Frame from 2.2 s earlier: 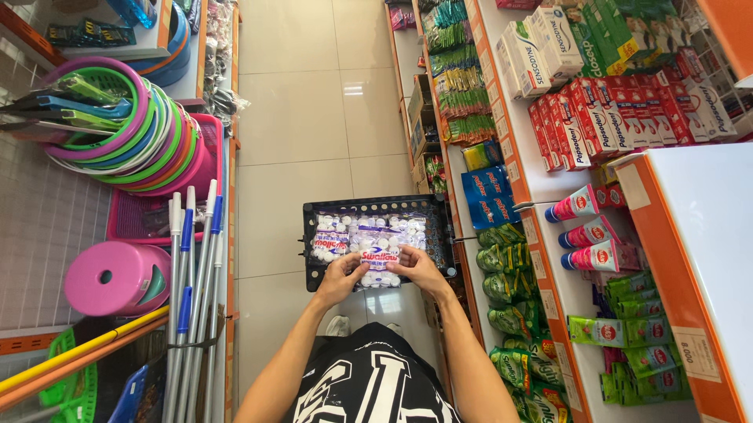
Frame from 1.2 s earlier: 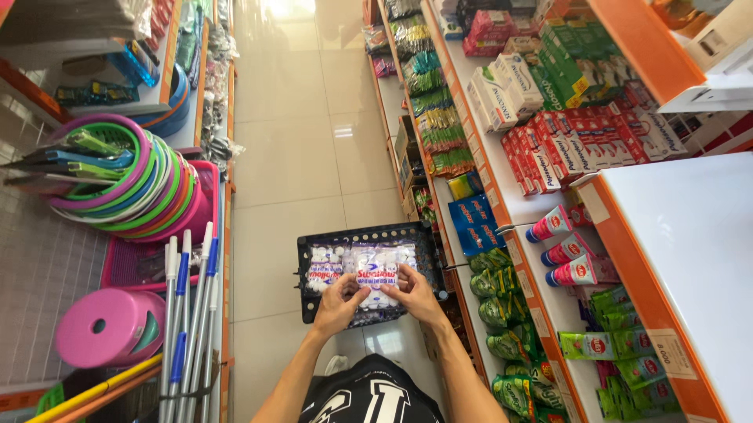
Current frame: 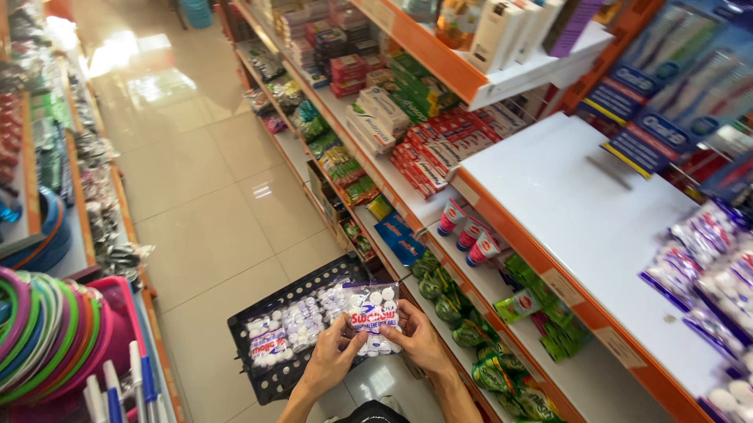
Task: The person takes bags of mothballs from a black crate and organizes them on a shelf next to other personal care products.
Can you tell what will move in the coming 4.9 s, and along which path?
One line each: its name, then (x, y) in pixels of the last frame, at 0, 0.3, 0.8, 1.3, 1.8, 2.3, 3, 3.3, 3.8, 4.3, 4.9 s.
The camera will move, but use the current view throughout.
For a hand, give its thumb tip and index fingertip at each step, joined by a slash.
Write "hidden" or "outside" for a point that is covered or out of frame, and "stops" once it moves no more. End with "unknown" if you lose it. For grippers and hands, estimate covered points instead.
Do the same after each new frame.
Swallow mothball bag: (373, 317) (406, 312) (467, 326) (616, 321) outside (738, 303) (745, 302) (731, 311) stops
left hand: (367, 331)/(362, 334) (397, 331)/(398, 324) (459, 343)/(460, 333) (595, 341)/(591, 323) (736, 309)/(736, 282) (731, 319)/(721, 277) (694, 301)/(703, 274) (657, 310)/(670, 298) (490, 313)/(492, 305) (350, 312)/(350, 305) (333, 345)/(334, 334)
right hand: (379, 326)/(382, 313) (411, 323)/(414, 305) (476, 339)/(484, 327) (634, 380)/(714, 382) (695, 408)/(740, 400) (703, 364)/(720, 346) (667, 328)/(697, 325) (666, 329)/(693, 325) (652, 325)/(702, 320) (514, 304)/(520, 291) (372, 317)/(368, 306)

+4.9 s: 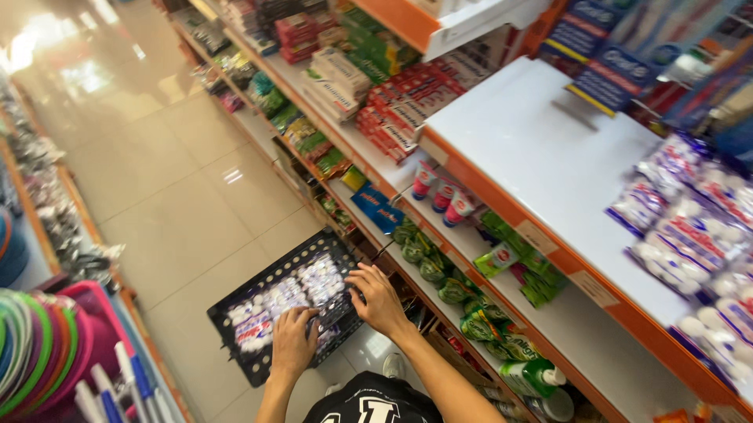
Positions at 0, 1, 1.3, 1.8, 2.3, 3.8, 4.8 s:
Swallow mothball bag: (286, 301) (286, 301) (286, 301) (286, 301) (287, 308) (283, 322) (362, 279)
left hand: (317, 323)/(317, 312) (288, 347)/(283, 338) (280, 357)/(276, 347) (283, 361)/(281, 353) (271, 352)/(269, 342) (267, 327)/(265, 315) (361, 287)/(360, 280)
right hand: (351, 291)/(346, 281) (309, 309)/(300, 302) (309, 310)/(299, 304) (302, 324)/(294, 316) (294, 315)/(294, 306) (301, 312)/(299, 315) (377, 295)/(375, 286)

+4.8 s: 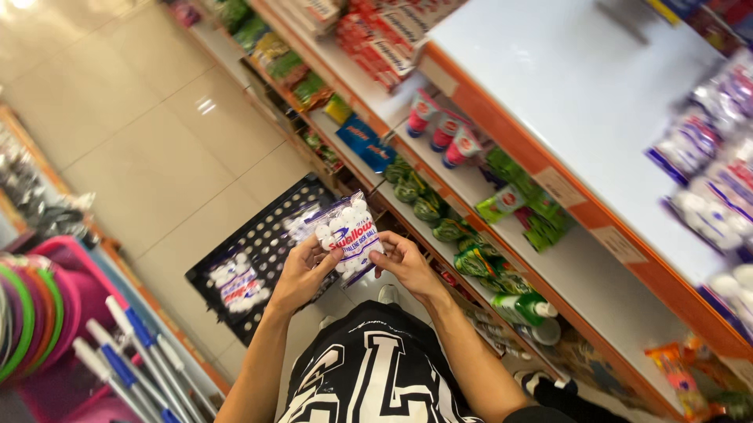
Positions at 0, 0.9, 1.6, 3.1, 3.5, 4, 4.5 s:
Swallow mothball bag: (349, 239) (657, 249) (730, 219) (741, 223) (726, 230) stops
left hand: (350, 249)/(348, 239) (629, 289)/(645, 231) (705, 244)/(742, 173) (696, 245)/(711, 209) (507, 229)/(515, 215) (379, 221)/(382, 215) (319, 247)/(319, 240)
right hand: (368, 254)/(365, 242) (639, 298)/(683, 280) (673, 294)/(719, 277) (622, 285)/(660, 266) (612, 285)/(657, 266) (577, 278)/(617, 260) (447, 258)/(459, 232)

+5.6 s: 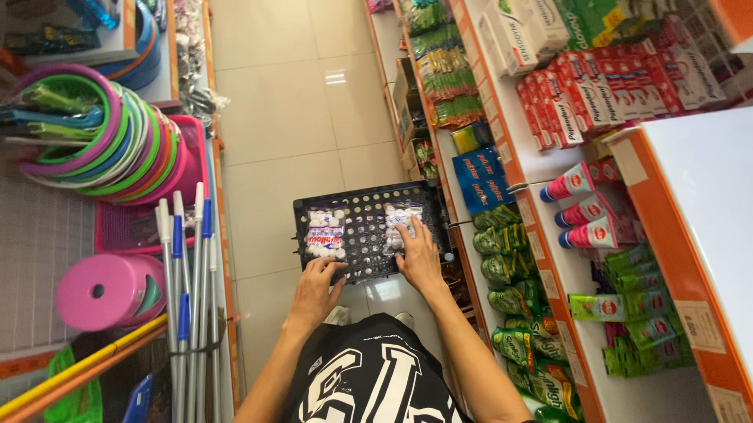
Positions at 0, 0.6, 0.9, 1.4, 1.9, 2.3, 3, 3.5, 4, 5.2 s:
Swallow mothball bag: (402, 226) (389, 227) (369, 240) (381, 272) (392, 281) (399, 293) (437, 313) (489, 331) (577, 341) outside
left hand: (343, 281)/(344, 269) (345, 283)/(346, 270) (354, 271)/(335, 245) (377, 278)/(365, 269) (391, 278)/(385, 274) (406, 289)/(401, 285) (444, 303)/(443, 307) (501, 327)/(501, 325) (598, 344)/(603, 337) outside
right hand: (397, 257)/(396, 228) (388, 248)/(389, 236) (387, 236)/(380, 236) (384, 266)/(394, 257) (398, 270)/(402, 265) (407, 279)/(411, 277) (455, 298)/(455, 295) (523, 322)/(521, 315) (632, 405)/(642, 378) outside/(641, 401)

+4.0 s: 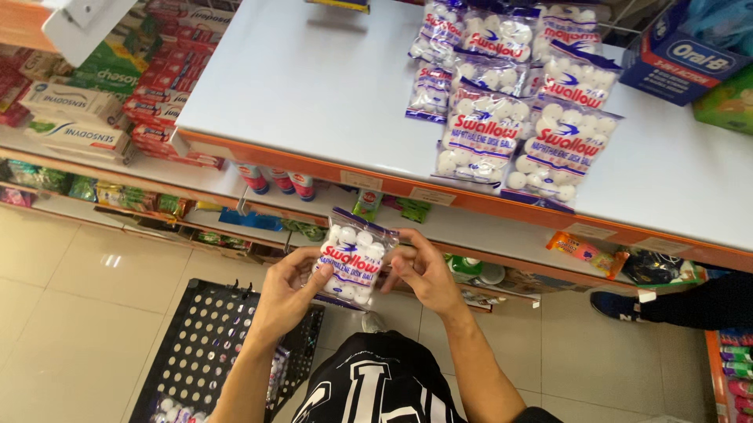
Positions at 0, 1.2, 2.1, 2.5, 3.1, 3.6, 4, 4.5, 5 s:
Swallow mothball bag: (352, 260) (418, 107) (414, 113) stops
Swallow mothball bag: (177, 414) (177, 414) (177, 414) (177, 414) (177, 414) (177, 414) outside (185, 393) (255, 351)
left hand: (332, 268)/(336, 256) (401, 112)/(386, 101) (382, 131)/(362, 93) (266, 285)/(260, 276) (221, 402)/(208, 394) outside outside outside (271, 400)/(246, 391)
right hand: (395, 261)/(387, 235) (413, 267)/(400, 249) (404, 266)/(392, 250) (352, 277)/(341, 266) (237, 341)/(233, 336) (181, 411)/(179, 396) outside/(177, 395) (174, 418)/(190, 387) (253, 360)/(255, 342)

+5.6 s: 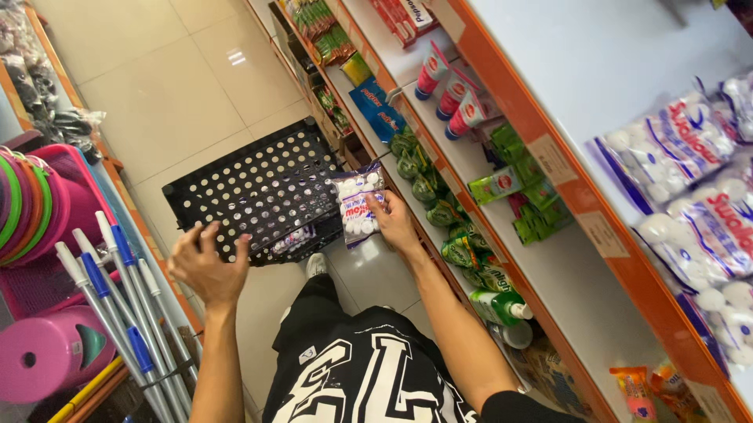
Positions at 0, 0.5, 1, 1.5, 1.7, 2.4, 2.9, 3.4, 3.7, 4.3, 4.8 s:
Swallow mothball bag: (360, 203) (316, 164) (301, 164) (278, 126) (269, 108) (259, 93) (234, 83) (177, 12) (168, 6) outside outside
black perforated plastic crate: (256, 194) (255, 190) (253, 178) (230, 141) (220, 125) (213, 116) (199, 102) (178, 65) stops
left hand: (246, 234)/(216, 225) (197, 225)/(181, 218) (187, 211)/(174, 204) (165, 172)/(152, 166) (155, 156)/(142, 150) (156, 154)/(144, 150) (139, 142)/(127, 141) (128, 113)/(115, 108) (113, 87)/(69, 78) outside outside
right hand: (367, 196)/(367, 201) (317, 157)/(321, 164) (300, 152)/(308, 159) (275, 115)/(286, 123) (264, 95)/(276, 104) (258, 79)/(263, 86) (241, 74)/(241, 76) outside outside outside outside

